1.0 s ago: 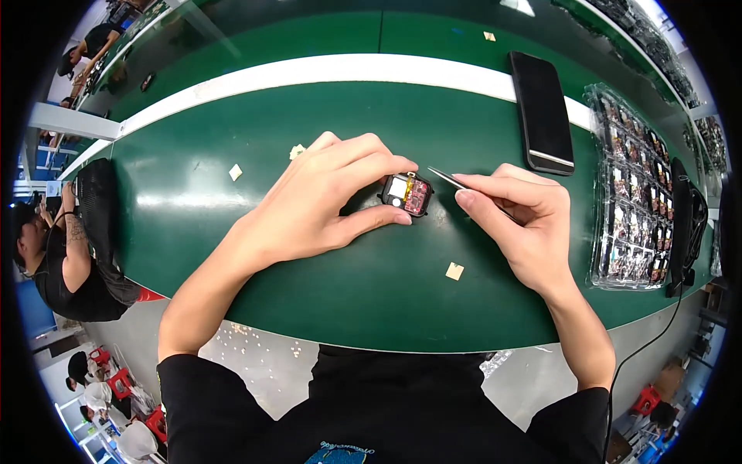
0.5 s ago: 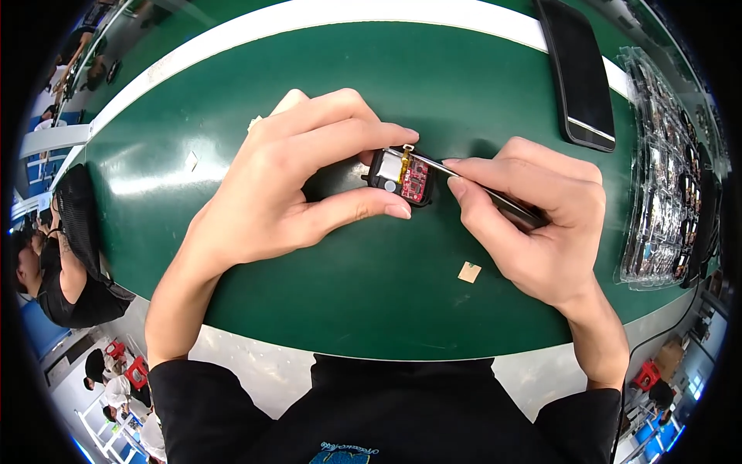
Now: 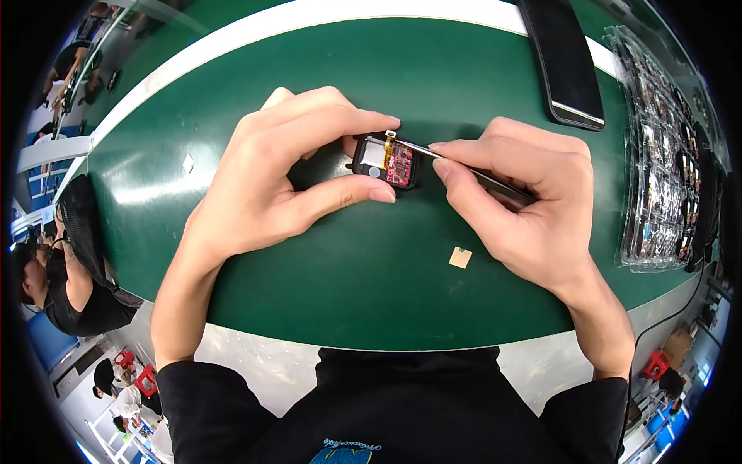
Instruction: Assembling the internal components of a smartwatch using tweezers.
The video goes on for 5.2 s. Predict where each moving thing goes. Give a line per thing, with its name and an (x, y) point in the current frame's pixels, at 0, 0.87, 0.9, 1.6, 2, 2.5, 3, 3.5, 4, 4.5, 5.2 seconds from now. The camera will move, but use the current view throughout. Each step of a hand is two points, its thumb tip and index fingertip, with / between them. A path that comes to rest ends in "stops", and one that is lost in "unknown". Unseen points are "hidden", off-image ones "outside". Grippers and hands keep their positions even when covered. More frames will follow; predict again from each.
open black smartwatch case with red circuit board: (386, 161) (382, 170) (382, 170) (380, 172) (380, 173) (378, 172) (378, 171) (376, 172) (376, 176) (373, 179) (372, 181)
metal tweezers: (461, 169) (463, 170) (463, 171) (460, 173) (463, 173) (461, 179) (459, 178) (458, 177) (458, 178) (455, 181) (451, 188)
left hand: (366, 206)/(386, 127) (366, 220)/(376, 137) (366, 220)/(376, 137) (370, 212)/(384, 142) (367, 210)/(379, 145) (365, 213)/(378, 145) (362, 209)/(377, 143) (364, 215)/(374, 144) (370, 222)/(377, 146) (367, 218)/(373, 153) (360, 225)/(373, 153)
right hand: (454, 167)/(441, 149) (448, 175)/(439, 152) (448, 175)/(440, 152) (446, 176)/(437, 158) (447, 175)/(438, 157) (447, 180)/(437, 163) (450, 178)/(440, 165) (450, 178)/(437, 163) (448, 181)/(435, 166) (445, 183)/(432, 172) (444, 185)/(428, 171)

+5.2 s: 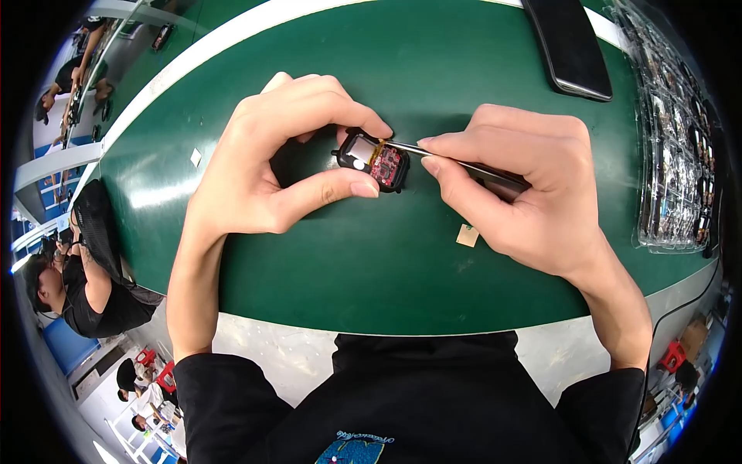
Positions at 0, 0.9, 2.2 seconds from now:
open black smartwatch case with red circuit board: (373, 160) (377, 159) (379, 177)
metal tweezers: (454, 162) (463, 154) (435, 175)
right hand: (447, 160)/(429, 146) (454, 160)/(439, 147) (456, 181)/(438, 156)

